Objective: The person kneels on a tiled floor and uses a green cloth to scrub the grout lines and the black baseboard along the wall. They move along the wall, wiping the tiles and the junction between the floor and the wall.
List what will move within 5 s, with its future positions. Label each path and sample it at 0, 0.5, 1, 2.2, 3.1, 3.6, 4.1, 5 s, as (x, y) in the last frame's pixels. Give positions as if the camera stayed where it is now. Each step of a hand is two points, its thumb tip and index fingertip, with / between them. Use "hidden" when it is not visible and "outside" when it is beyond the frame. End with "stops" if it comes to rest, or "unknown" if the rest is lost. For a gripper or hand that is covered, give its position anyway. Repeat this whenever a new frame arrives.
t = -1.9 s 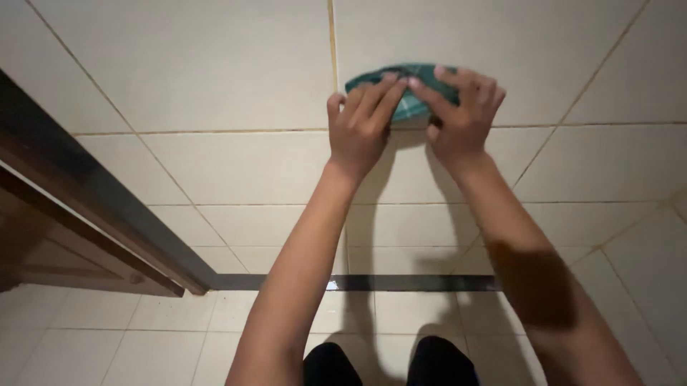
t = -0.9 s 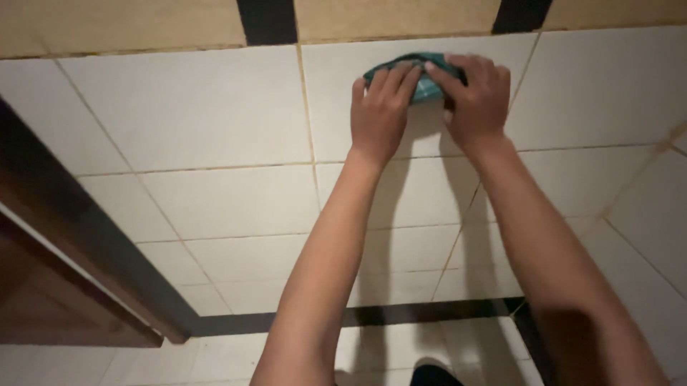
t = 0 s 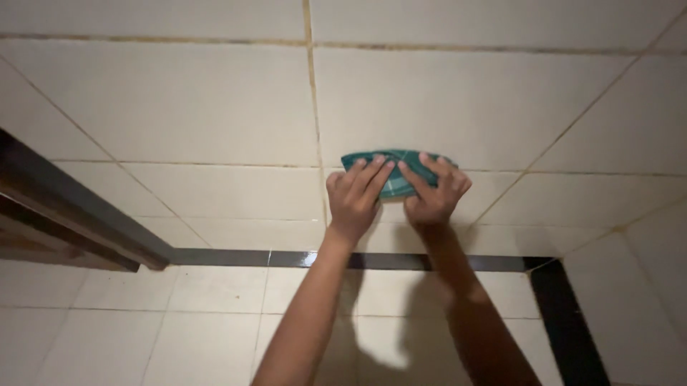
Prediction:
green checked cloth: (397, 173) (371, 177) (372, 161) (348, 180) (431, 197) (408, 249) (361, 273) (360, 242)
left hand: (376, 179)/(389, 164) (348, 203)/(353, 172) (277, 247)/(289, 220) (291, 256)/(300, 228) (328, 254)/(337, 225) (336, 250)/(349, 227) (362, 261)/(372, 238) (354, 237)/(360, 215)
right hand: (419, 186)/(401, 166) (392, 181)/(377, 171) (395, 188)/(379, 159) (364, 187)/(348, 176) (446, 210)/(430, 194) (422, 266)/(414, 253) (362, 280)/(359, 269) (361, 252)/(361, 230)

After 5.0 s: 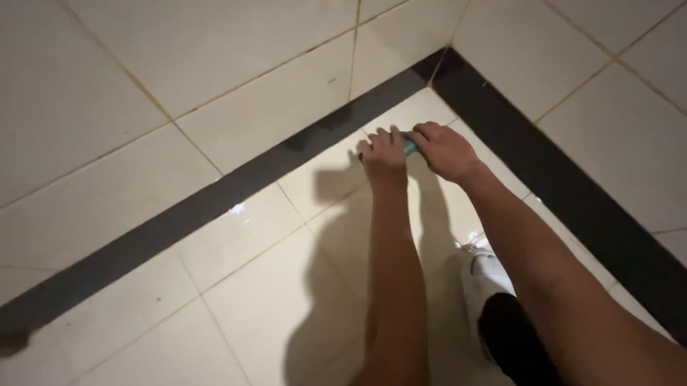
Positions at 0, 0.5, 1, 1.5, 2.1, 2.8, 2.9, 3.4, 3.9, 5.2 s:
green checked cloth: (408, 145) (416, 123) (413, 136) (390, 167) (386, 156) (463, 75) (458, 93) (434, 96) (406, 101) (472, 78)
left hand: (393, 146)/(388, 123) (400, 133)/(391, 107) (392, 143)/(385, 133) (377, 175)/(369, 160) (373, 164)/(365, 139) (411, 154)/(401, 128) (412, 151)/(402, 126) (397, 149)/(385, 115) (389, 144)/(376, 109) (424, 130)/(416, 102)
right hand: (421, 151)/(409, 132) (430, 127)/(419, 116) (431, 133)/(425, 127) (411, 170)/(391, 155) (407, 154)/(384, 143) (470, 85)/(460, 82) (469, 99)/(450, 106) (441, 98)/(427, 101) (418, 107)/(400, 110) (476, 89)/(466, 88)

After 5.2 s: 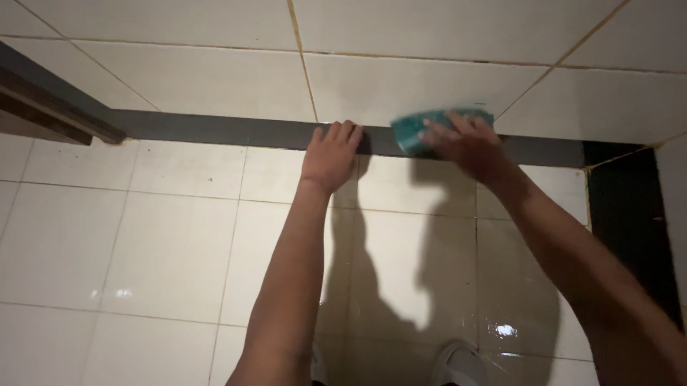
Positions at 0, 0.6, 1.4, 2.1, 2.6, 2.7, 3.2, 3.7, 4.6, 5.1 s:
green checked cloth: (436, 129) (410, 125) (369, 118) (397, 144) (437, 147) (436, 135) (450, 127) (461, 122) (443, 116) (485, 46)
left hand: (351, 157)/(357, 125) (335, 151)/(337, 115) (329, 166)/(335, 126) (337, 166)/(339, 121) (338, 165)/(346, 126) (343, 165)/(356, 127) (397, 157)/(402, 120) (428, 148)/(440, 104) (426, 138)/(439, 107) (440, 62)/(474, 26)
right hand: (437, 142)/(421, 136) (414, 136)/(401, 132) (370, 131)/(360, 120) (405, 155)/(397, 144) (445, 157)/(436, 148) (446, 149)/(433, 140) (454, 141)/(442, 128) (452, 136)/(438, 124) (464, 119)/(459, 100) (517, 52)/(506, 29)

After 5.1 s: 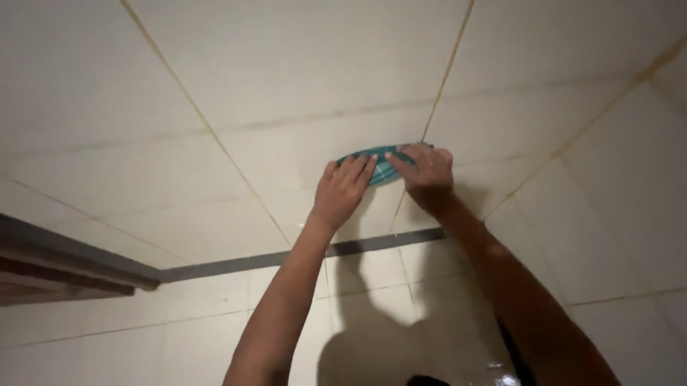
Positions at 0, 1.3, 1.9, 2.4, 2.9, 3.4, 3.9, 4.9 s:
green checked cloth: (384, 164) (292, 24) (286, 59) outside (395, 118) outside (384, 105) outside
left hand: (361, 176)/(372, 155) (267, 53)/(269, 14) (272, 78)/(272, 45) (312, 103)/(299, 56) (306, 93)/(291, 51) (307, 100)/(295, 61) (306, 105)/(293, 65) (300, 106)/(288, 66)
right hand: (406, 164)/(393, 154) (338, 46)/(296, 10) (318, 79)/(292, 35) outside (409, 131)/(395, 102) (433, 18)/outside (378, 131)/(363, 102) (420, 20)/outside

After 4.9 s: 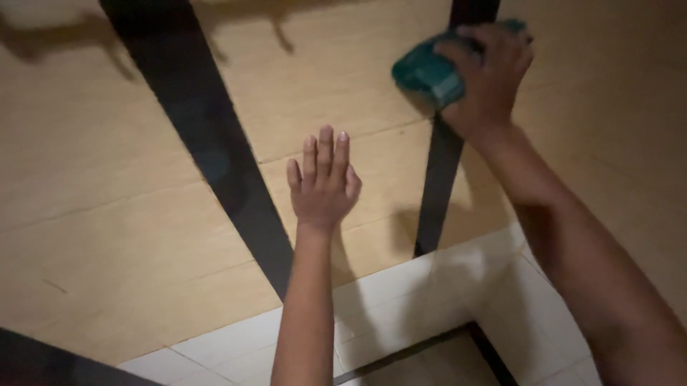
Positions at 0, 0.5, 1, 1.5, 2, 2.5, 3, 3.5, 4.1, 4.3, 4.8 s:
green checked cloth: (451, 64) (431, 165) (414, 158) (454, 130) (427, 197) (413, 136) (430, 109) (470, 154) (460, 116) (448, 148) (437, 230)
left hand: (347, 163)/(341, 130) (346, 150)/(337, 116) (348, 158)/(340, 126) (350, 155)/(342, 121) (349, 162)/(342, 130) (335, 171)/(326, 141) (338, 167)/(329, 135) (371, 159)/(363, 126) (399, 149)/(396, 112) (397, 121)/(398, 81) (403, 116)/(398, 78)
right hand: (439, 85)/(443, 53) (427, 181)/(409, 175) (414, 180)/(393, 161) (453, 155)/(437, 126) (424, 213)/(404, 204) (411, 156)/(401, 129) (419, 134)/(414, 102) (464, 168)/(441, 161) (456, 138)/(452, 106) (442, 164)/(437, 137) (433, 239)/(417, 233)

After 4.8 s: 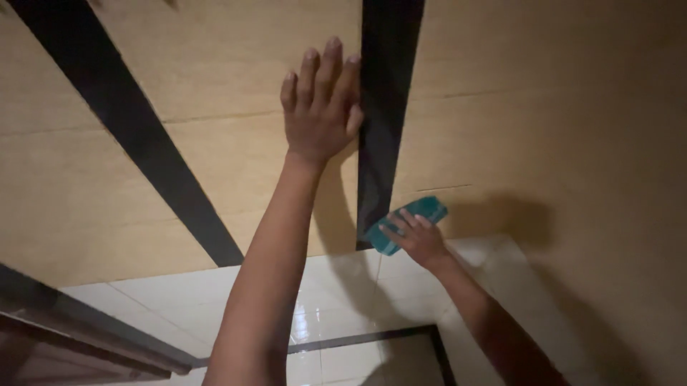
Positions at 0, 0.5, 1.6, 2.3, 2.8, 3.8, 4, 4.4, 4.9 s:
green checked cloth: (405, 223) (468, 34) (448, 56) (467, 32) (441, 161) (485, 74) (472, 98) (452, 133) (429, 149)
left hand: (355, 97)/(350, 53) (349, 134)/(341, 93) (335, 104)/(325, 61) (370, 109)/(363, 63) (375, 140)/(376, 101) (383, 162)/(387, 127) (381, 165)/(385, 129) (369, 144)/(372, 104) (379, 130)/(375, 88)
right hand: (400, 232)/(383, 223) (458, 72)/(475, 13) (444, 67)/(424, 51) (475, 51)/(476, 24) (434, 179)/(430, 148) (462, 94)/(471, 82) (461, 94)/(479, 66) (444, 161)/(451, 121) (419, 170)/(417, 137)

